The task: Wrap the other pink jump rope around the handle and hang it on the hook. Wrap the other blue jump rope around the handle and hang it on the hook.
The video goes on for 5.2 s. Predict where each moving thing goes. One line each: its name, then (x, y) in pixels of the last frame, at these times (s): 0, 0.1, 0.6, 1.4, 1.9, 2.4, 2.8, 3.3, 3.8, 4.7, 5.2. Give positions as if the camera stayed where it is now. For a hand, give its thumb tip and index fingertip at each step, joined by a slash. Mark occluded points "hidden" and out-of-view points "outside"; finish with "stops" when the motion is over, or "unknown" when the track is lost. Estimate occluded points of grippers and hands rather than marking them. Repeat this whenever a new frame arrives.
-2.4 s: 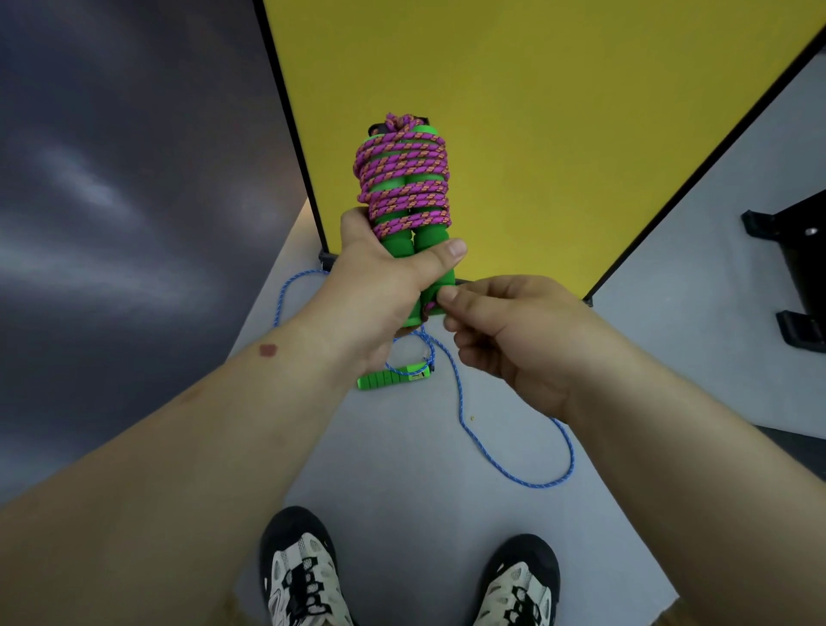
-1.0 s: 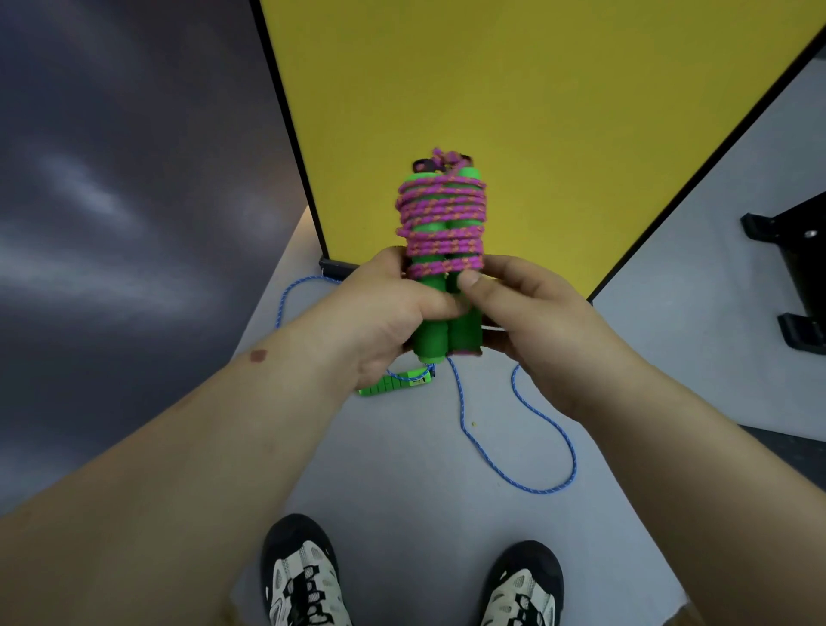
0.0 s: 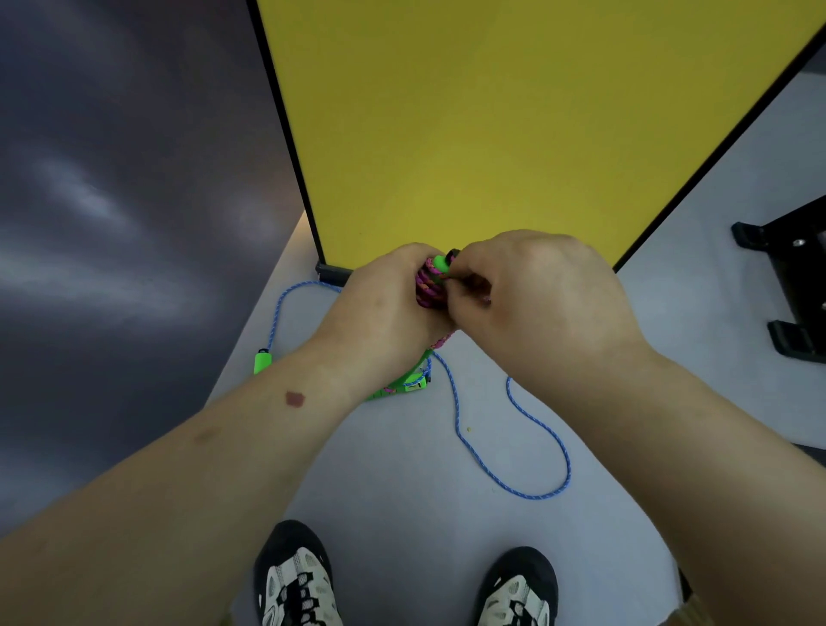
pink jump rope with green handles: (435, 287) (434, 288) (456, 296) (458, 336) outside hidden hidden hidden hidden hidden hidden
left hand: (452, 315)/(456, 296) (460, 317)/(457, 297) (473, 347)/(454, 256) (461, 182)/(477, 174) outside unknown
right hand: (458, 274)/(466, 286) (463, 275)/(467, 286) (519, 186)/(507, 195) (531, 182)/(513, 172) outside unknown

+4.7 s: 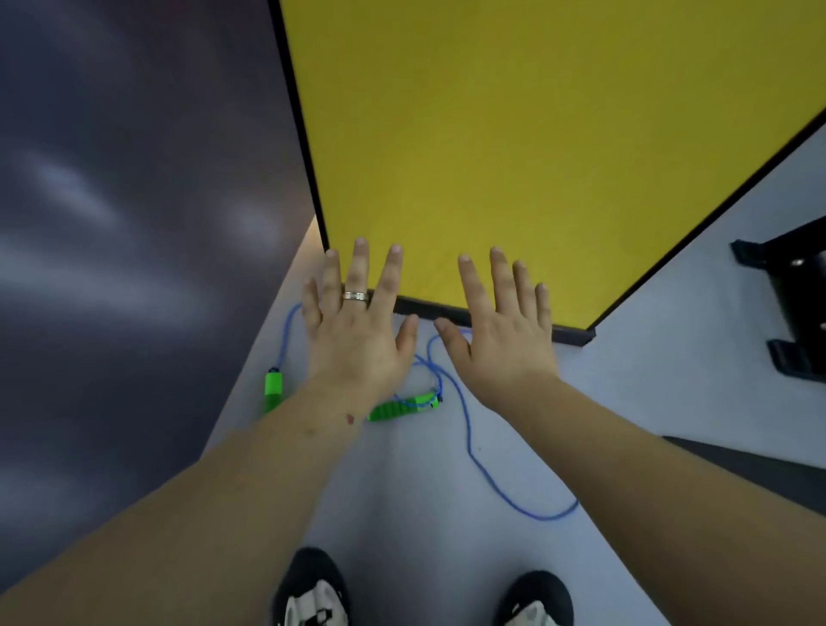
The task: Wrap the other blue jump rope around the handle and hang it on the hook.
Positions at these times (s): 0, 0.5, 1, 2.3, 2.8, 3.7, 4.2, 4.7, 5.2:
blue jump rope with green handles: (410, 405) (410, 405) (390, 423) (445, 334) (404, 366) (404, 357) stops
left hand: (413, 317)/(392, 246) (379, 402)/(368, 351) (365, 400)/(359, 349) (493, 394)/(496, 402) (487, 412)/(481, 419) (499, 405)/(493, 415) stops
right hand: (442, 315)/(468, 255) (416, 412)/(427, 374) (405, 419)/(390, 398) (497, 377)/(478, 365) (539, 347)/(534, 334) (551, 349)/(540, 334) (544, 352)/(541, 336) (512, 381)/(498, 361) (551, 349)/(542, 334)

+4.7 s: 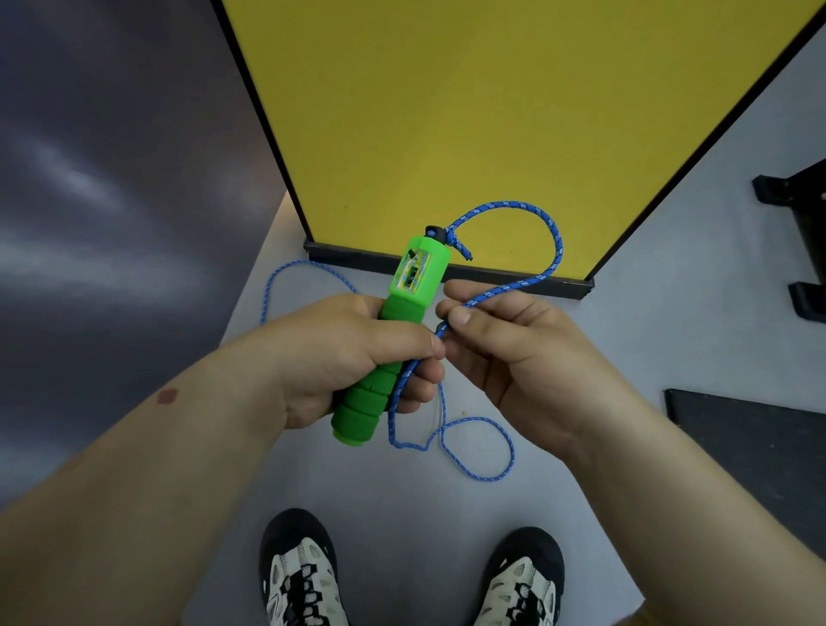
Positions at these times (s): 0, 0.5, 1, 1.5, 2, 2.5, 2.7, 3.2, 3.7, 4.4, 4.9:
right hand: (458, 315)/(446, 295) (507, 279)/(500, 264) (499, 282)/(491, 263) (455, 312)/(444, 298) (484, 288)/(474, 279) (514, 268)/(508, 264) (488, 282)/(480, 276) (511, 271)/(505, 265) (466, 301)/(458, 293) (462, 302)/(455, 299) (457, 302)/(452, 306)

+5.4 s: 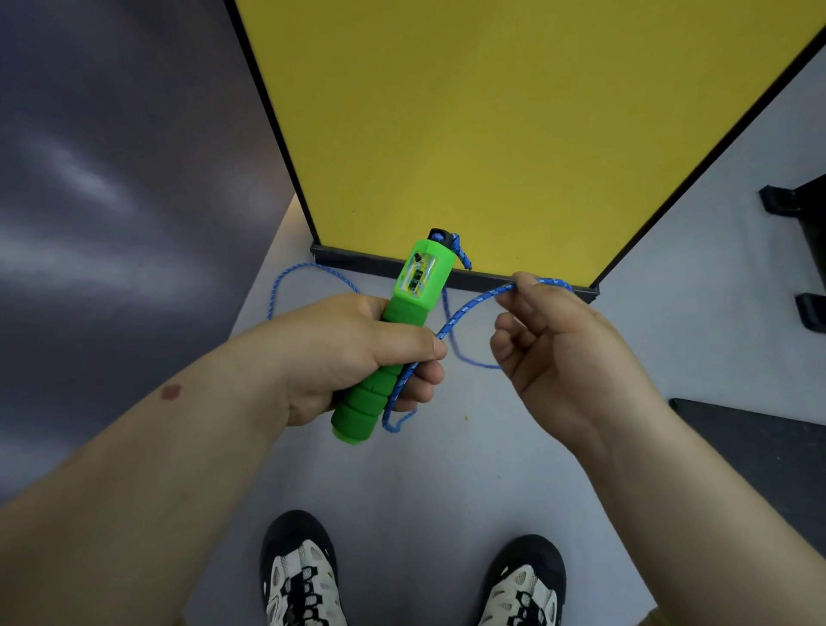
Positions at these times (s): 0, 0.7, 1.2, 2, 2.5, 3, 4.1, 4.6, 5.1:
right hand: (514, 277)/(508, 283) (499, 282)/(489, 285) (515, 276)/(509, 283) (506, 279)/(500, 287) (512, 275)/(510, 282) (458, 316)/(451, 307) (490, 289)/(489, 287) (516, 278)/(514, 272) (470, 306)/(464, 298)

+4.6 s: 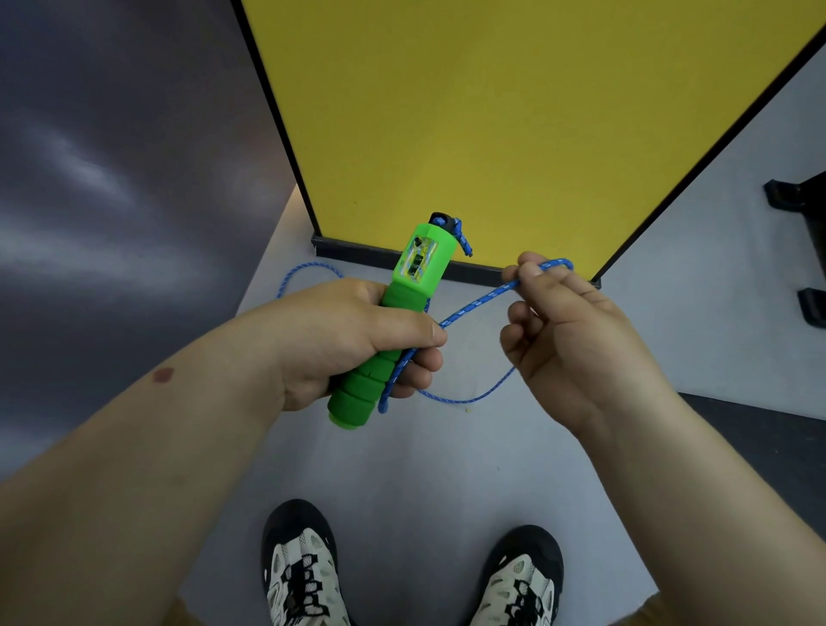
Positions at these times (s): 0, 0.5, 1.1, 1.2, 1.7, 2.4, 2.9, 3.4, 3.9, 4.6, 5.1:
right hand: (518, 267)/(516, 261) (471, 294)/(466, 286) (461, 303)/(454, 293) (483, 286)/(482, 279) (444, 317)/(444, 304) (456, 308)/(448, 295) (489, 280)/(486, 275) (512, 266)/(510, 259) (493, 275)/(492, 274) (504, 271)/(505, 264) (462, 301)/(460, 289)

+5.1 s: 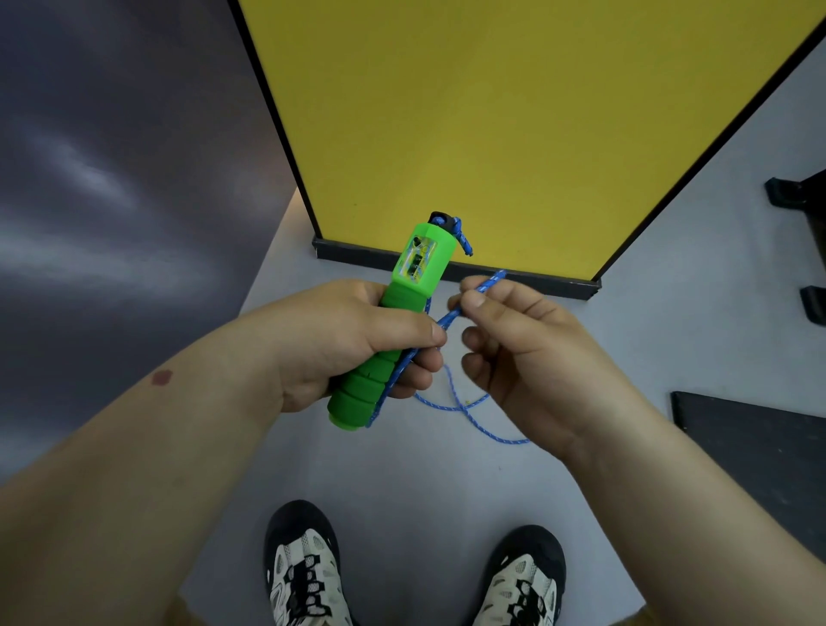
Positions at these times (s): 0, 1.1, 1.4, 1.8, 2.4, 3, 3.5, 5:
right hand: (460, 301)/(458, 289) (491, 276)/(487, 275) (477, 287)/(475, 282) (471, 292)/(465, 285) (476, 287)/(469, 282) (487, 280)/(485, 281) (519, 260)/(518, 260) (473, 291)/(472, 288)

